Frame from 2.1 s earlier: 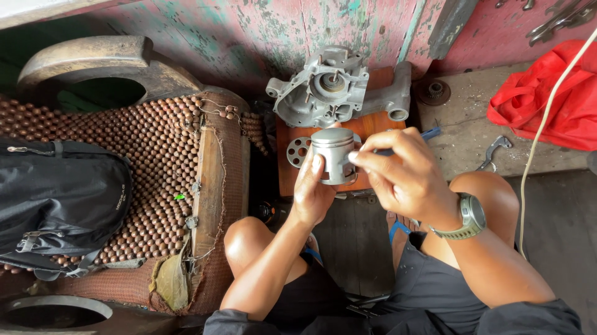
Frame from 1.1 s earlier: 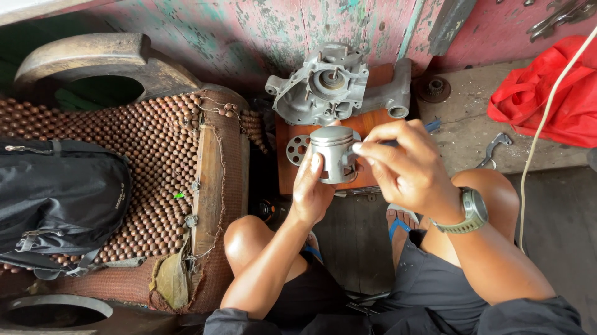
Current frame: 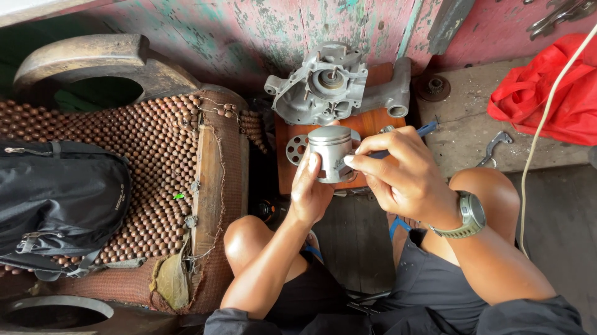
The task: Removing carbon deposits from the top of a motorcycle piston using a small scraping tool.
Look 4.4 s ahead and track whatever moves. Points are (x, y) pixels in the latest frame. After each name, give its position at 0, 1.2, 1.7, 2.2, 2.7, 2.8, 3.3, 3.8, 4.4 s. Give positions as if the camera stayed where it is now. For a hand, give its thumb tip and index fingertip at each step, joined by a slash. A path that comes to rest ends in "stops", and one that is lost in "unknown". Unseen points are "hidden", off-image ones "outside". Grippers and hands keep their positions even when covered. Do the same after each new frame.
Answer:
blue-handled scraping tool: (391, 150) (399, 138) (389, 150) (396, 140) (387, 153) (389, 147) (394, 144) (389, 151) (390, 151)
right hand: (364, 161)/(349, 164) (376, 143)/(363, 144) (365, 159)/(351, 160) (373, 148)/(359, 148) (364, 161)/(347, 164) (366, 155)/(353, 158) (369, 151)/(356, 151) (366, 161)/(350, 161) (365, 161)/(352, 162)

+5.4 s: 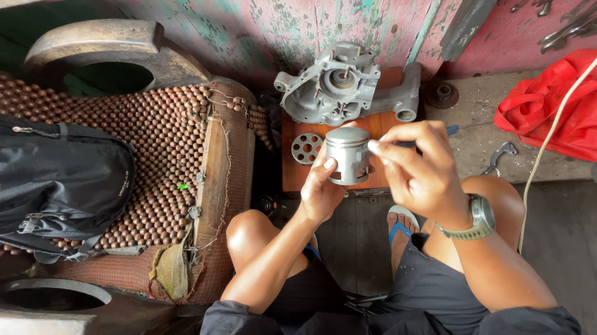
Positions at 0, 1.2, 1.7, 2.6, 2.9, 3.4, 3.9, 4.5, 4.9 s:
silver motorcycle piston: (348, 155) (325, 135) (337, 141) stops
blue-handled scraping tool: (409, 144) (381, 123) (394, 132) (393, 124) (391, 122) (386, 129) (386, 121) (378, 123) (378, 120)
left hand: (332, 162)/(351, 124) (314, 141)/(322, 102) (328, 148)/(333, 110) (324, 150)/(333, 111) (323, 148)/(332, 110) stops
right hand: (384, 150)/(372, 150) (360, 129)/(351, 130) (365, 145)/(358, 139) (369, 137)/(362, 130) (369, 135)/(359, 127) (365, 145)/(355, 139) (367, 133)/(358, 127) (364, 139)/(355, 132) (364, 138)/(355, 132)

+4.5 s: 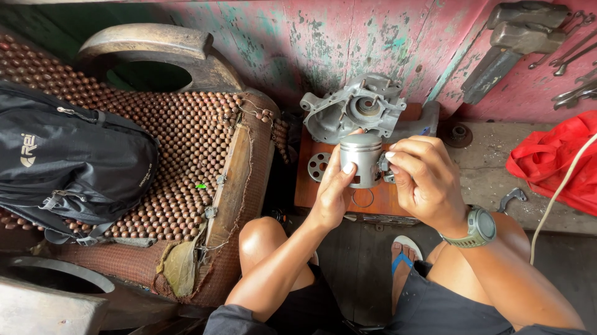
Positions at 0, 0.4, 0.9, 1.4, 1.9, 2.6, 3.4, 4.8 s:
right hand: (395, 162)/(387, 154) (395, 160)/(387, 154) (394, 168)/(386, 160) (394, 163)/(387, 154) (392, 170)/(383, 162) (390, 170)/(379, 164) (392, 168)/(382, 160) (395, 163)/(385, 155)

